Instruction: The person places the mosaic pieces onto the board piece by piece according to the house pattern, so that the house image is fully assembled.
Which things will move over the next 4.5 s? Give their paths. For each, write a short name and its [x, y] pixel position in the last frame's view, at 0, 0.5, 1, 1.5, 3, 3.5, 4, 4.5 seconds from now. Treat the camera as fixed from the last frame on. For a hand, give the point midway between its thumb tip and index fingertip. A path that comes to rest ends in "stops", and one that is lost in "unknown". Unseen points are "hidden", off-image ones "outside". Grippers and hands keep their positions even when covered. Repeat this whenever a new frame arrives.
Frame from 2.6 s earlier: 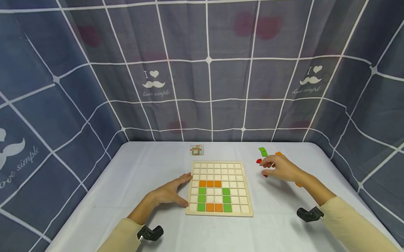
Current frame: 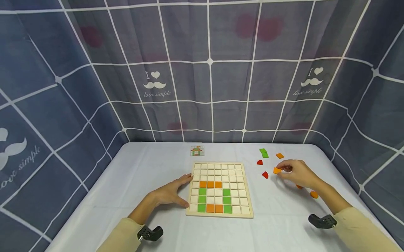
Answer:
orange square tile: [277, 171] [255, 173] [235, 181] [227, 185] stops
right hand: [278, 173] [255, 177] [235, 184] [226, 188] [245, 179] [264, 178] stops

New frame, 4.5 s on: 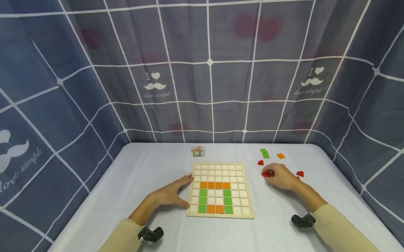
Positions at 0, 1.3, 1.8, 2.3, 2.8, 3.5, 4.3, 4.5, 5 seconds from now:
red quarter-circle tile: [266, 175] [215, 176] [199, 183] stops
right hand: [264, 178] [212, 180] [196, 187] [196, 187] [194, 187] [200, 182] [237, 163] [248, 160] [261, 165]

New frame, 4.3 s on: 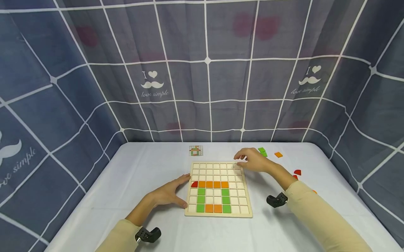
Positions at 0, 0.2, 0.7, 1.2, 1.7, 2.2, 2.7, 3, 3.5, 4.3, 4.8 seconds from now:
red quarter-circle tile: [258, 162] [258, 162] [258, 162] [259, 161] [261, 161] [249, 164] [238, 176] [235, 180] [232, 184] stops
right hand: [235, 163] [246, 159] [259, 164] [258, 164] [258, 163] [247, 166] [235, 180] [232, 186] [228, 189] [232, 182] [251, 155]

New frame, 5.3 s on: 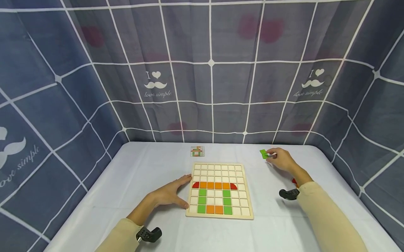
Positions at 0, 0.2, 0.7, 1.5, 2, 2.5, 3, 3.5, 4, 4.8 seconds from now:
green square tile: [265, 156] [266, 156] [266, 159] [255, 159] [238, 165] [221, 173] [211, 179] stops
right hand: [267, 157] [266, 157] [267, 160] [254, 161] [237, 168] [219, 177] [209, 182] [208, 180] [214, 173] [250, 147]

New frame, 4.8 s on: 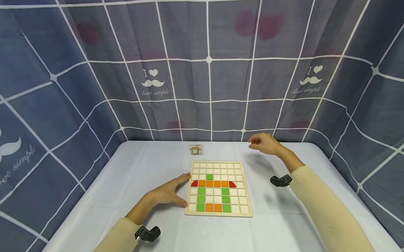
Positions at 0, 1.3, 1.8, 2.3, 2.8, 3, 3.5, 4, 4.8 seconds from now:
green square tile: hidden [261, 152] [253, 152] [236, 157] [223, 170] [219, 175] stops
right hand: [249, 145] [263, 154] [254, 154] [237, 158] [224, 172] [220, 177] [217, 179] [216, 179] [257, 168]

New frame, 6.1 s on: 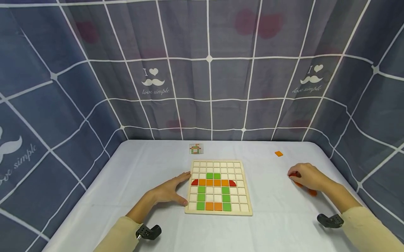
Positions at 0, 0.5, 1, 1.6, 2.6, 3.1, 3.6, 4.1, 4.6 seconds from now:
red quarter-circle tile: [293, 176] [296, 180] [294, 179] [273, 171] [221, 171] [206, 174] [202, 177] stops
right hand: [290, 180] [294, 180] [295, 185] [272, 175] [219, 175] [203, 177] [200, 179] [202, 175] [223, 166]

